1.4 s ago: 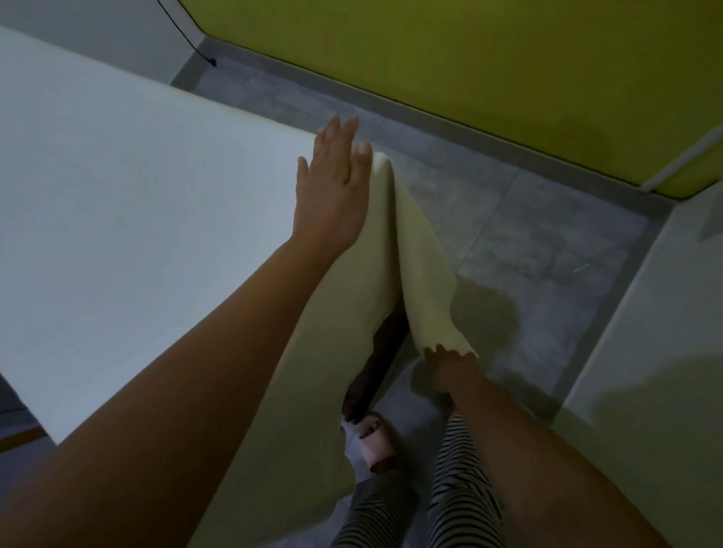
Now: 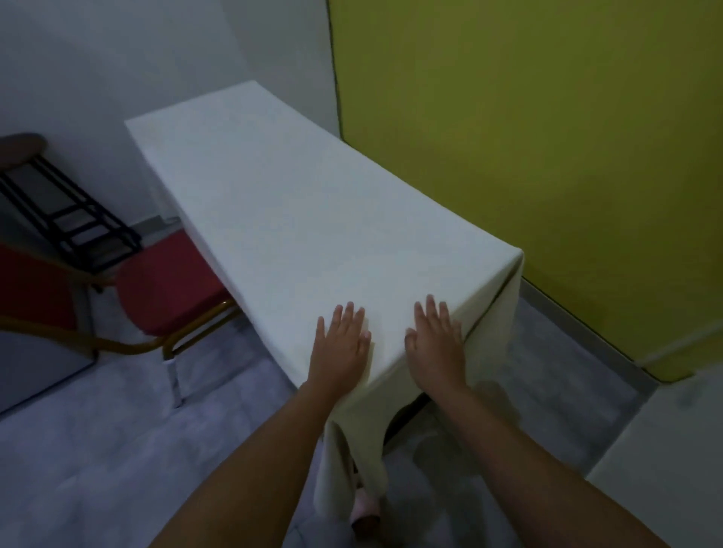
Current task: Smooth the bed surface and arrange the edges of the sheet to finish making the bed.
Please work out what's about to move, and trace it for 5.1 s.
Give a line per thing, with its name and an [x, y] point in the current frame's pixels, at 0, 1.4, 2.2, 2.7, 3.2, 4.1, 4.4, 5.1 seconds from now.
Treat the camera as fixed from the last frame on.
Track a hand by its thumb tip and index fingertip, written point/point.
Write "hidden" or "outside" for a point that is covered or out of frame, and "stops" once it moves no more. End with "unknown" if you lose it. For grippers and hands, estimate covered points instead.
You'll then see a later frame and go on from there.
pale yellow sheet: [322, 232] [258, 204] [271, 199] [257, 198] [256, 194] [232, 165] [224, 155] [223, 153]
left hand: [362, 330]/[358, 305] [295, 300]/[315, 280] [284, 268]/[301, 251] [222, 222]/[233, 210] [262, 244]/[285, 243] [170, 164]/[177, 156] [154, 149]/[148, 141] [142, 130]/[139, 134]
right hand: [411, 325]/[419, 298] [322, 329]/[354, 320] [310, 285]/[336, 275] [311, 355]/[342, 371] [299, 261]/[325, 258] [182, 180]/[204, 174] [191, 163]/[214, 159] [165, 166]/[189, 163]

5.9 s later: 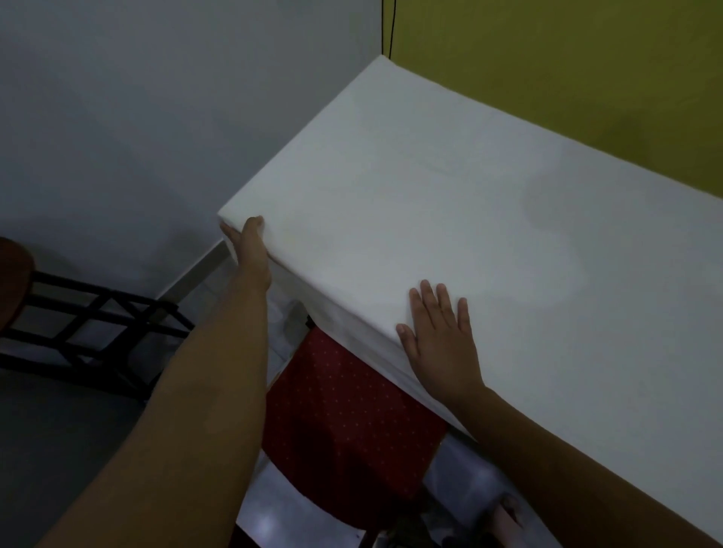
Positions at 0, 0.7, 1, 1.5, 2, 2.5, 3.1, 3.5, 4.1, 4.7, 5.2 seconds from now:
pale yellow sheet: [508, 271] [534, 285] [554, 301] [579, 320] [529, 279] [519, 273] [573, 305] [614, 334] [635, 351] [700, 373] [722, 381]
left hand: [258, 221]/[228, 218] [289, 226]/[249, 220] [443, 284]/[433, 251] [381, 242]/[349, 223] [423, 179]/[411, 157] [423, 174]/[410, 153] [563, 298]/[550, 275] [539, 285]/[523, 259] [623, 323]/[598, 296] outside outside
right hand: [403, 322]/[416, 289] [431, 343]/[423, 324] [487, 333]/[503, 304] [475, 333]/[469, 303] [449, 190]/[444, 170] [559, 157]/[570, 142] [625, 288]/[643, 267] outside outside outside outside

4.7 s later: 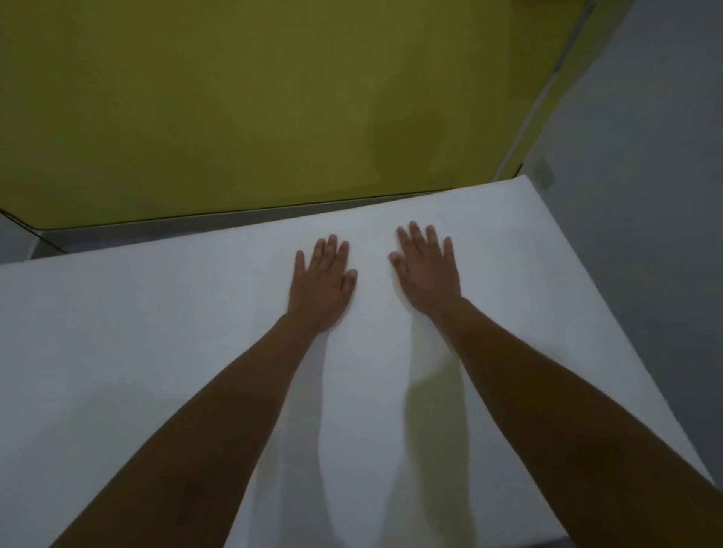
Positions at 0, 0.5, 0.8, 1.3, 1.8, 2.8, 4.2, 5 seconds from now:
pale yellow sheet: [311, 379] [329, 369] [346, 370] [297, 386] [268, 437] [125, 499] [115, 467] [194, 460]
left hand: [351, 268]/[342, 241] [345, 247]/[337, 218] [374, 269]/[360, 242] [463, 454]/[460, 390] [369, 490]/[356, 439] outside outside/[36, 496] [202, 529]/[197, 484]
right hand: [398, 252]/[404, 228] [515, 267]/[537, 254] [572, 389]/[604, 373] [632, 515]/[677, 506] [512, 459]/[531, 419] outside/[160, 471] [171, 458]/[193, 410] [257, 458]/[271, 404]

